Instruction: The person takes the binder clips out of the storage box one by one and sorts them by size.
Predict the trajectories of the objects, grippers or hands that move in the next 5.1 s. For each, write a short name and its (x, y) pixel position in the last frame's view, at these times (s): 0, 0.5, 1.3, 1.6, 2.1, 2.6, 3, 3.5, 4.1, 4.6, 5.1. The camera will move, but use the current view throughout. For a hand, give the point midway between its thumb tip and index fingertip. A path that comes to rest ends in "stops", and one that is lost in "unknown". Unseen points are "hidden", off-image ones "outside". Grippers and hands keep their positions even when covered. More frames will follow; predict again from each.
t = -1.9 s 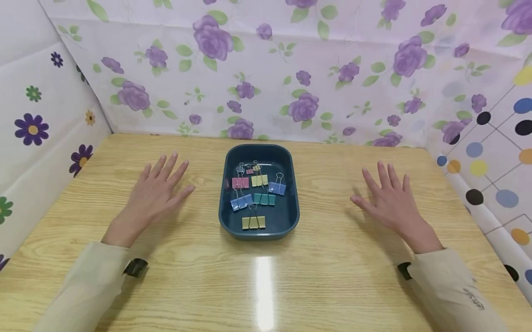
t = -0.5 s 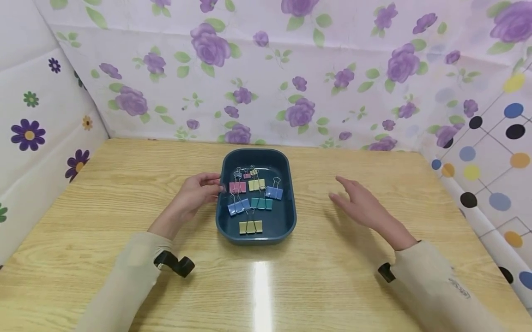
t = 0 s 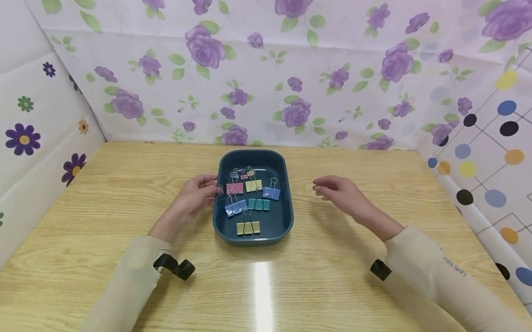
large yellow binder clip: (249, 228) (249, 228) (249, 228) (249, 228) (249, 228) (249, 228) (248, 228) (247, 223) (251, 210) (259, 195) (273, 180)
right hand: (311, 185) (294, 183) (257, 202) (250, 203) (242, 205) (239, 208) (239, 212) (238, 206) (241, 193) (249, 178) (263, 163)

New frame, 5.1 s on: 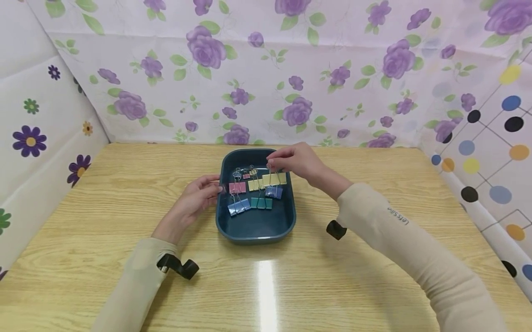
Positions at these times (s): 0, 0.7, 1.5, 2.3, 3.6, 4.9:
large yellow binder clip: (274, 179) (289, 167) (311, 168) (312, 177) stops
right hand: (265, 162) (282, 149) (306, 151) (306, 161) (316, 149) (267, 169)

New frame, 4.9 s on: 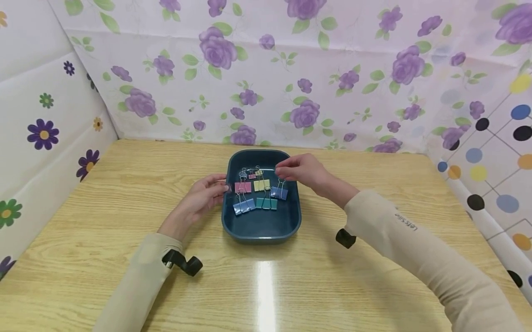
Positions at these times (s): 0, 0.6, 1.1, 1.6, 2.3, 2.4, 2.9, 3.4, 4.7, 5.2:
large teal binder clip: (267, 204) (267, 204) (267, 204) (267, 204) (265, 205) (265, 203) (265, 198) (274, 180) (315, 162) (329, 162)
right hand: (274, 170) (262, 177) (261, 183) (260, 187) (256, 187) (256, 186) (257, 181) (267, 163) (309, 144) (322, 144)

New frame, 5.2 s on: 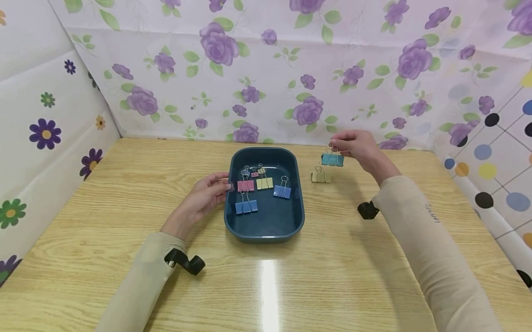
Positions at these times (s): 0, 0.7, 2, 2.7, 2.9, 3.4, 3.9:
large teal binder clip: (332, 160) (348, 166) (349, 179) stops
right hand: (326, 141) (340, 150) (342, 163) (344, 161) (345, 158) (338, 157) (332, 147)

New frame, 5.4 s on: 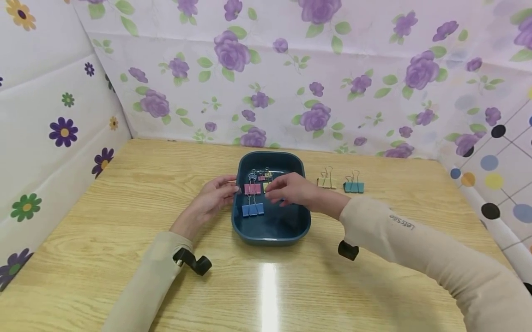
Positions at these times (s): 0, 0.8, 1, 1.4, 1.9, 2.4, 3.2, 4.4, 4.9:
large blue binder clip: (253, 209) (253, 209) (253, 209) (253, 209) (252, 211) (257, 202) (291, 172) (333, 165) (347, 163)
right hand: (263, 193) (254, 185) (252, 185) (249, 189) (247, 193) (250, 185) (284, 155) (327, 147) (342, 146)

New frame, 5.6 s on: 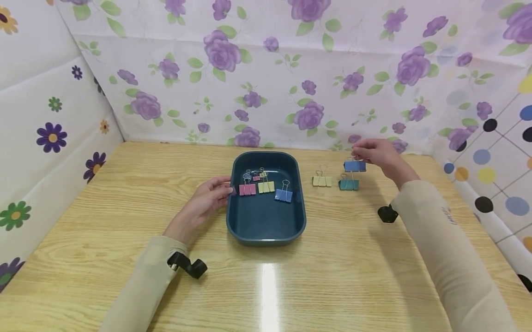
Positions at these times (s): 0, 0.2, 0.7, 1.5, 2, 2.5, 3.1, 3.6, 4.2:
large blue binder clip: (355, 166) (361, 167) (374, 177) (377, 186) stops
right hand: (348, 149) (355, 150) (365, 159) (371, 169) (372, 168) (379, 154) (359, 136) (319, 120) (280, 127)

